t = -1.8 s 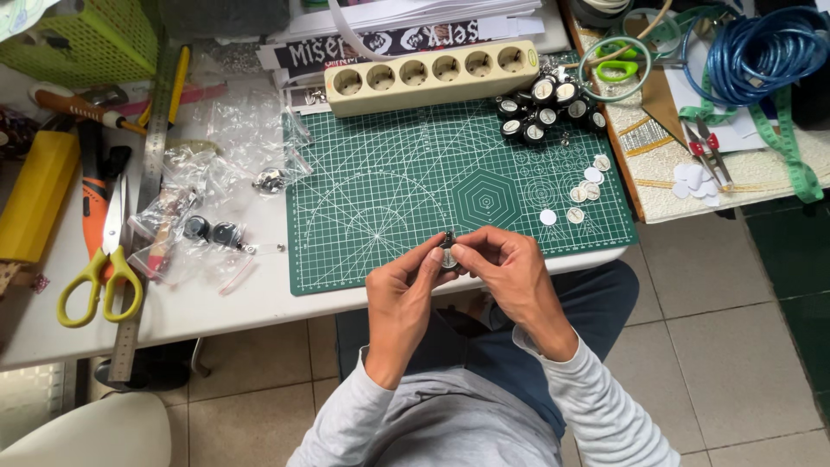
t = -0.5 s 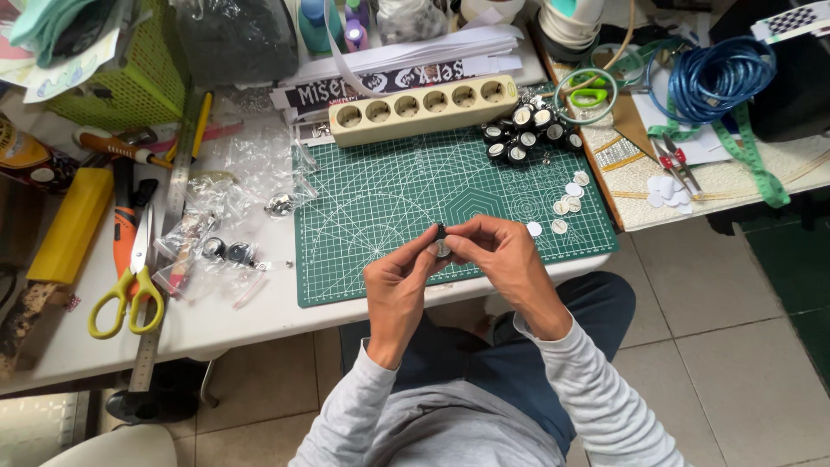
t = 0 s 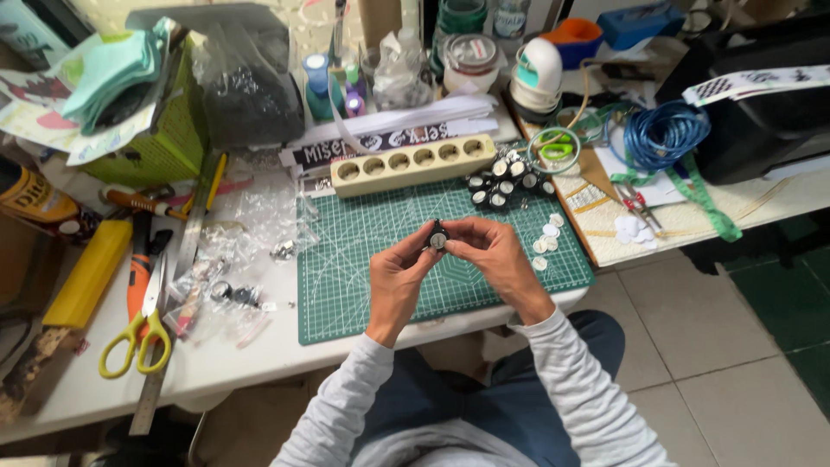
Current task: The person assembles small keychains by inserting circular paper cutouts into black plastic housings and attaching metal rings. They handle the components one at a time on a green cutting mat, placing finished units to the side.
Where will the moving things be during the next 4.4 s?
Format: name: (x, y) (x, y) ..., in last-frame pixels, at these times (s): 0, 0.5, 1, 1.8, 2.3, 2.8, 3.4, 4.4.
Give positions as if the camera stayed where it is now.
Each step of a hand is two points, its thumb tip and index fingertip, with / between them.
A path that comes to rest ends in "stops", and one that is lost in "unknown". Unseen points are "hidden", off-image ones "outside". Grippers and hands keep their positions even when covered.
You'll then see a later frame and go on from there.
black badge reel with white label: (437, 239) (430, 250) (431, 259) (431, 256) (431, 252) (420, 245) (505, 220) hidden
left hand: (434, 249)/(431, 222) (426, 255)/(424, 235) (414, 259)/(421, 241) (423, 255)/(425, 239) (431, 258)/(426, 236) (417, 246)/(417, 235) (409, 245)/(415, 232) (411, 259)/(415, 250)
right hand: (450, 245)/(442, 226) (439, 254)/(433, 240) (441, 252)/(432, 246) (436, 253)/(433, 248) (438, 253)/(437, 242) (428, 252)/(426, 240) (508, 223)/(505, 208) (485, 198)/(484, 192)

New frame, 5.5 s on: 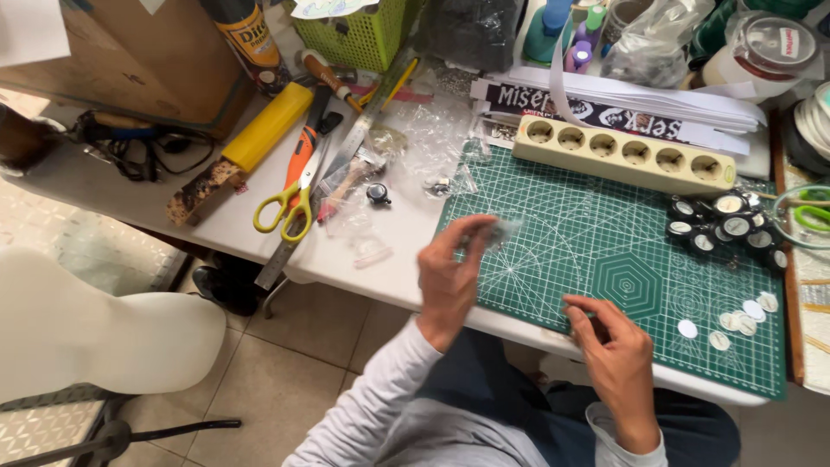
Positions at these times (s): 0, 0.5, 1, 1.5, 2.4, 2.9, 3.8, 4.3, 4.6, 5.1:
plain black badge reel: (495, 233) (601, 286) (582, 274) (568, 288) (598, 312) (594, 331) (604, 294) (596, 290) stops
small clear plastic bag: (502, 231) (615, 285) (670, 303) (633, 226) stops
left hand: (488, 231)/(492, 218) (557, 256)/(603, 263) (561, 255)/(587, 259) (567, 280)/(572, 262) (631, 331)/(626, 301) (614, 318)/(622, 304) (619, 253)/(630, 201) (595, 247)/(603, 205) (595, 267)/(595, 235) (593, 267)/(595, 242)
right hand: (569, 311)/(569, 294) (641, 294)/(644, 290) (698, 309)/(695, 306) (668, 278)/(692, 251) (613, 342)/(631, 314) (604, 348)/(621, 318) (604, 297)/(629, 272) (598, 287)/(624, 255) (603, 288)/(623, 253) (601, 287)/(616, 263)

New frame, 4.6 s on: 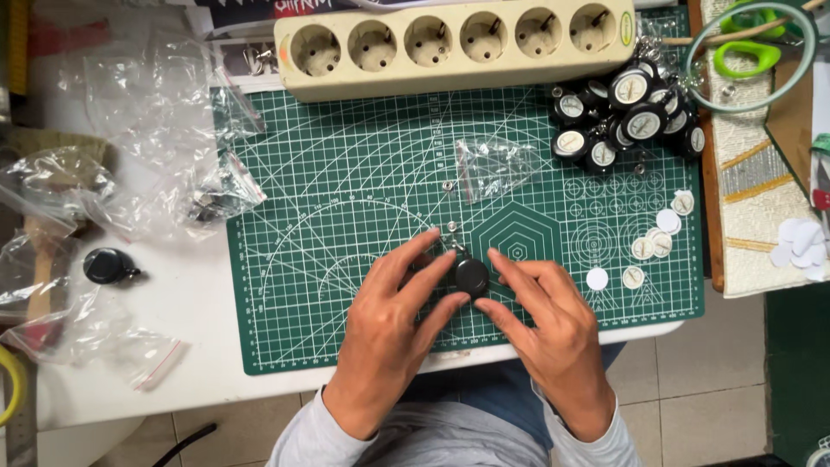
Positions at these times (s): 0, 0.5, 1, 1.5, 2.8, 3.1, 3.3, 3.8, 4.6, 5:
plain black badge reel: (471, 275) (470, 278) (468, 278) (467, 278) (475, 278) (491, 280) stops
left hand: (461, 298)/(448, 251) (457, 297)/(451, 256) (454, 297)/(449, 259) (453, 297)/(448, 256) (460, 298)/(453, 257) (482, 325)/(455, 251) (468, 299)/(449, 248) (466, 289)/(456, 250) (475, 296)/(467, 261) (476, 297)/(467, 261)
right hand: (479, 304)/(493, 251) (477, 300)/(488, 260) (476, 302)/(488, 261) (476, 304)/(487, 261) (481, 304)/(498, 254) (577, 306)/(588, 276) (693, 278)/(703, 253) (664, 258)/(681, 230) (683, 279)/(696, 258) (622, 303)/(639, 283)

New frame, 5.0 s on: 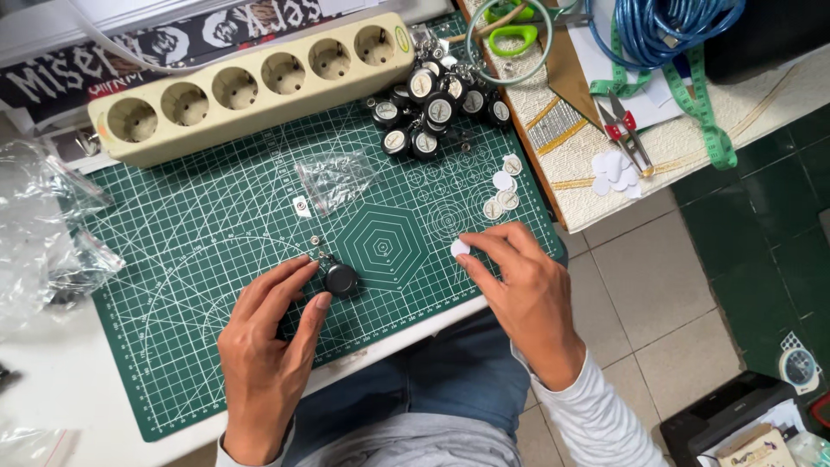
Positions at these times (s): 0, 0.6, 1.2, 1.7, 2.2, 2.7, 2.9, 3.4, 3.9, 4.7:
round printed sticker: (460, 248) (484, 296) (454, 302) (441, 325) (435, 324) (430, 331) (429, 339) (419, 326) (429, 342) (433, 351)
left hand: (327, 292)/(313, 262) (421, 325)/(427, 308) (436, 312)/(445, 313) (431, 323)/(441, 323) (422, 369)/(422, 358) (412, 379)/(410, 356) (422, 382)/(420, 353) (407, 371)/(406, 356) (431, 401)/(420, 369) (434, 425)/(427, 403)
right hand: (460, 257)/(467, 235) (489, 306)/(494, 307) (498, 299)/(505, 278) (459, 334)/(455, 317) (458, 352)/(452, 338) (443, 363)/(439, 340) (445, 352)/(441, 332) (439, 355)/(433, 341) (447, 368)/(439, 360) (448, 378)/(435, 365)

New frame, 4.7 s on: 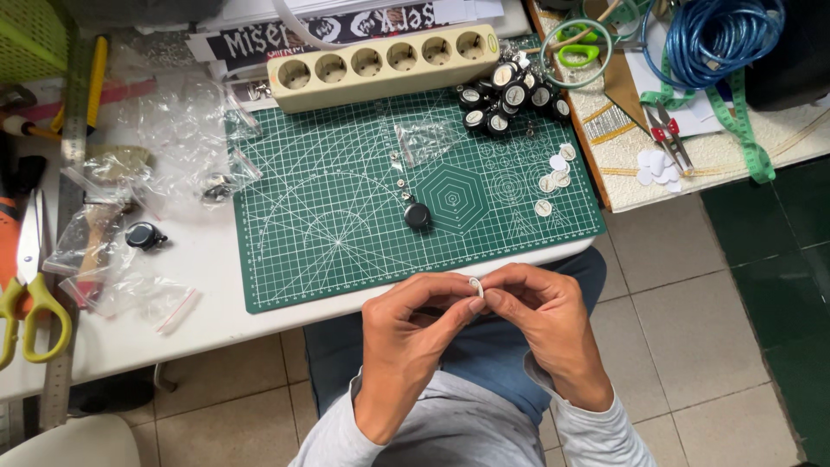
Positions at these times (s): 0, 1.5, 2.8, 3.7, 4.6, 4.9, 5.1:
left hand: (476, 301)/(473, 286) (475, 305)/(473, 293) (475, 310)/(470, 296) (466, 314)/(467, 304) (466, 313)/(469, 303) (459, 305)/(462, 299) (455, 304)/(461, 302)
right hand: (488, 293)/(479, 285) (492, 299)/(481, 295) (490, 305)/(482, 297) (488, 311)/(477, 305) (484, 311)/(475, 303) (482, 299)/(471, 295) (485, 298)/(476, 297)

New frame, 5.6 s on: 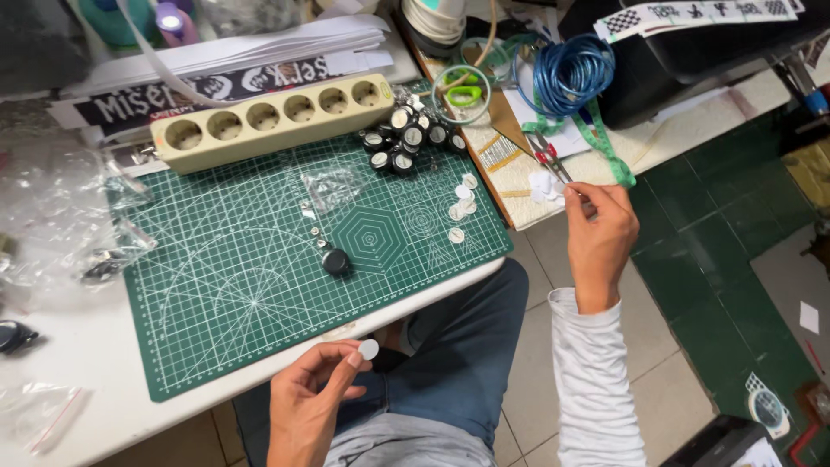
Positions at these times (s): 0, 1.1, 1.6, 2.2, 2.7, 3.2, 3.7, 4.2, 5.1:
plain black badge reel: (336, 262) (336, 262) (336, 262) (336, 262) (336, 262) (336, 262) (336, 262) (336, 262) (310, 265)
round printed sticker: (368, 349) (265, 430) (329, 457) (351, 448) (362, 420) (375, 374) (372, 374) (353, 350) (284, 303)
left hand: (357, 355)/(360, 349) (296, 384)/(351, 364) (333, 442)/(409, 339) (358, 434)/(386, 332) (366, 403)/(365, 319) (344, 365)/(341, 355) (363, 384)/(357, 376) (341, 357)/(337, 352) (272, 308)/(277, 307)
right hand: (565, 192)/(571, 183) (476, 359)/(477, 341) (360, 436)/(347, 412) (366, 442)/(355, 425) (372, 416)/(372, 398) (390, 374)/(391, 359) (386, 373)/(388, 361) (379, 345)/(369, 324) (323, 291)/(323, 234)

